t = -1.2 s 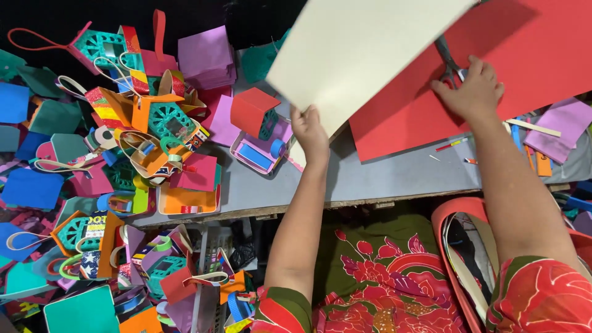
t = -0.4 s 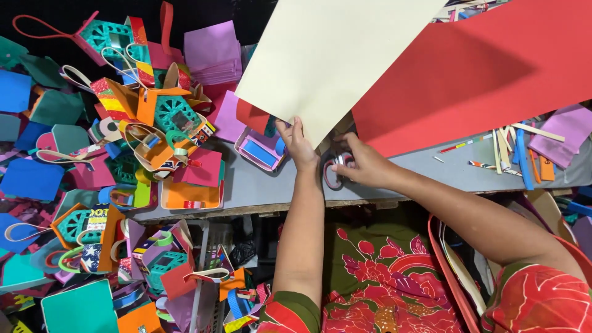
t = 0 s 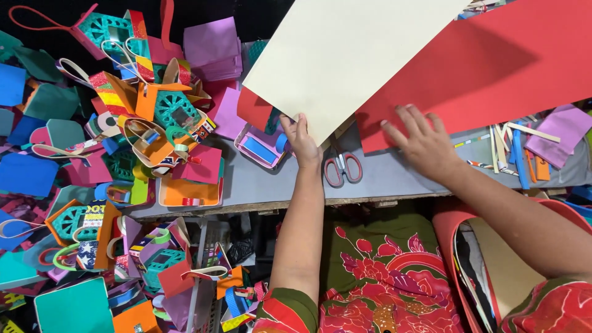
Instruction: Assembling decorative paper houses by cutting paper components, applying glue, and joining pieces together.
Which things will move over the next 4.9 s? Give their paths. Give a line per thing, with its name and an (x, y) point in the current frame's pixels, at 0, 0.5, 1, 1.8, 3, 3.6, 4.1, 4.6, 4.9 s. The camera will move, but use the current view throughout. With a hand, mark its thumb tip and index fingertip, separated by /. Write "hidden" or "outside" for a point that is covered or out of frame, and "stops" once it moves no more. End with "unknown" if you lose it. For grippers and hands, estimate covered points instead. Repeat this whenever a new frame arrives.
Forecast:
large cream foam sheet: (347, 51) (352, 52) (349, 53) (353, 50) (355, 49) (368, 49) (434, 62) (451, 78) (457, 77)
large red foam sheet: (486, 69) (507, 53) (526, 38) outside stops
scissors with red and grey handles: (339, 159) (339, 159) (339, 159) (339, 159) (345, 157) (424, 123) (455, 120) (565, 106) (425, 94)
stack of small red foam squares: hidden (393, 112) (393, 112) (385, 110) (393, 91) stops
left hand: (300, 112)/(290, 105) (299, 118)/(292, 108) (296, 117)/(286, 103) (299, 112)/(287, 101) (296, 112)/(288, 104) (298, 110)/(292, 100) (315, 114)/(311, 100) (333, 118)/(331, 105) (333, 119)/(333, 101)

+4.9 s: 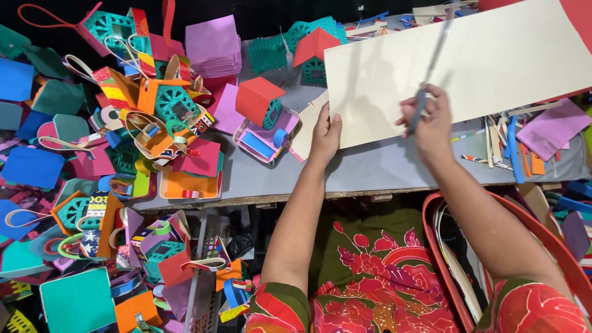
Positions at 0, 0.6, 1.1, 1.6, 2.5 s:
large cream foam sheet: (458, 72) (461, 75) (459, 77) (447, 70) (264, 37)
scissors with red and grey handles: (426, 88) (409, 102) (420, 112) (439, 105) (445, 87)
left hand: (334, 114)/(334, 97) (346, 125)/(338, 100) (342, 127)/(332, 99) (323, 120)/(321, 105) (249, 96)/(229, 86)
right hand: (402, 104)/(424, 86) (390, 119)/(406, 106) (410, 136)/(430, 127) (436, 129)/(447, 121) (313, 116)/(312, 87)

